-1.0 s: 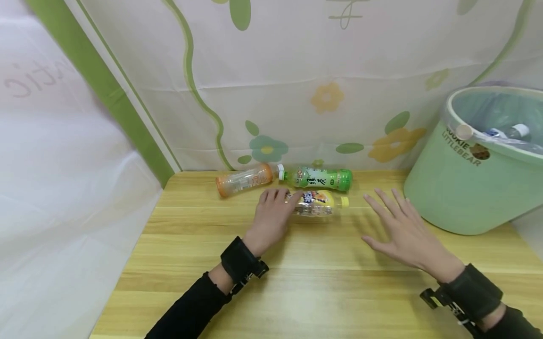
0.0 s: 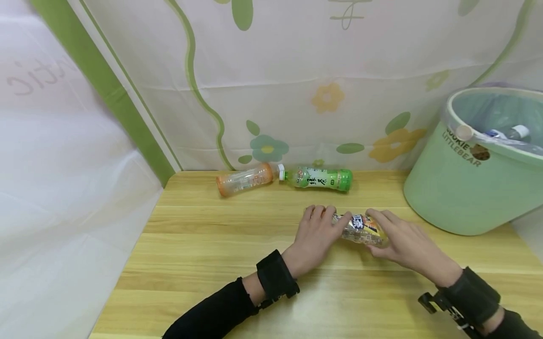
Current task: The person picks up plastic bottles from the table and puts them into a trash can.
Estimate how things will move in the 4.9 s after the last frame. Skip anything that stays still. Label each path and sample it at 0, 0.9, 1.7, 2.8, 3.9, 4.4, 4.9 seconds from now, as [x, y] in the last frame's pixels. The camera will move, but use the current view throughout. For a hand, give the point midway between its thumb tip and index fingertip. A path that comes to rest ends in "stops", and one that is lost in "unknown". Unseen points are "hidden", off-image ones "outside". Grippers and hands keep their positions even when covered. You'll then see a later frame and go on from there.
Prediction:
left hand: [342, 222] [290, 206] unknown
right hand: [370, 232] [377, 231] [381, 230] unknown

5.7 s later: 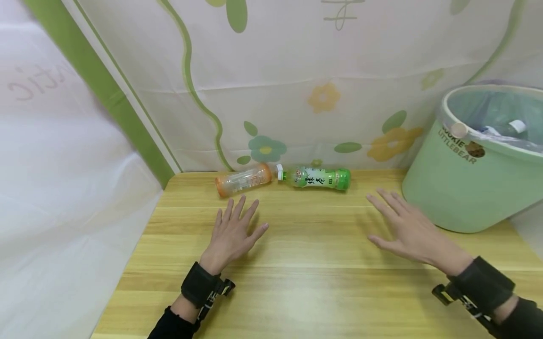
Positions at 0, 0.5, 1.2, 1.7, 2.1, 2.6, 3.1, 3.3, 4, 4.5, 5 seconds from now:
clear bottle with orange ends: [247, 179] [247, 179] [247, 178] [247, 179] [241, 179] [256, 162] [301, 172] [314, 178] [351, 211] [363, 224] [363, 226]
right hand: [371, 218] [363, 232] unknown

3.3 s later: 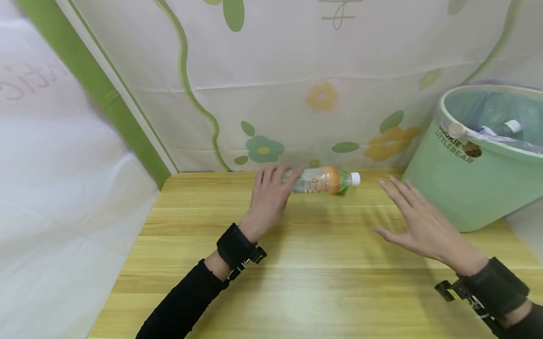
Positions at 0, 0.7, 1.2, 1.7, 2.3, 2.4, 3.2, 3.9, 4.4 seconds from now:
clear bottle with orange ends: [312, 180] [350, 212] [362, 225] [362, 228] [362, 227] [362, 227] [364, 227] [364, 222] [383, 200]
left hand: [294, 179] [331, 207] [351, 220] [356, 228] [342, 218] [325, 204] [252, 205] unknown
right hand: [383, 209] [375, 215] [369, 223] [373, 231] [374, 231] [374, 232] [377, 231] [378, 225] [400, 203]

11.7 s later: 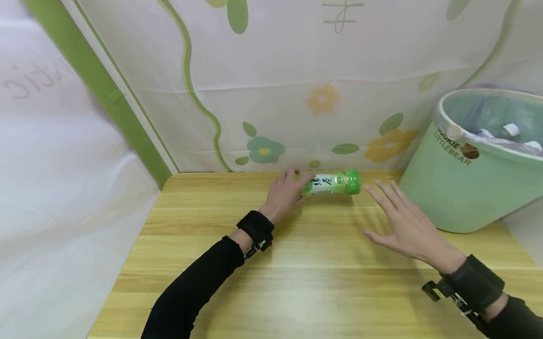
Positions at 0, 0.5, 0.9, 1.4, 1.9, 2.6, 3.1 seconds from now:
green tea bottle: [322, 184] [352, 201] [360, 212] [358, 216] [356, 217] [355, 218] hidden
left hand: [313, 186] [346, 205] [354, 215] [353, 219] [319, 203] [265, 206] unknown
right hand: [369, 212] [370, 213] [377, 217] [377, 220] stops

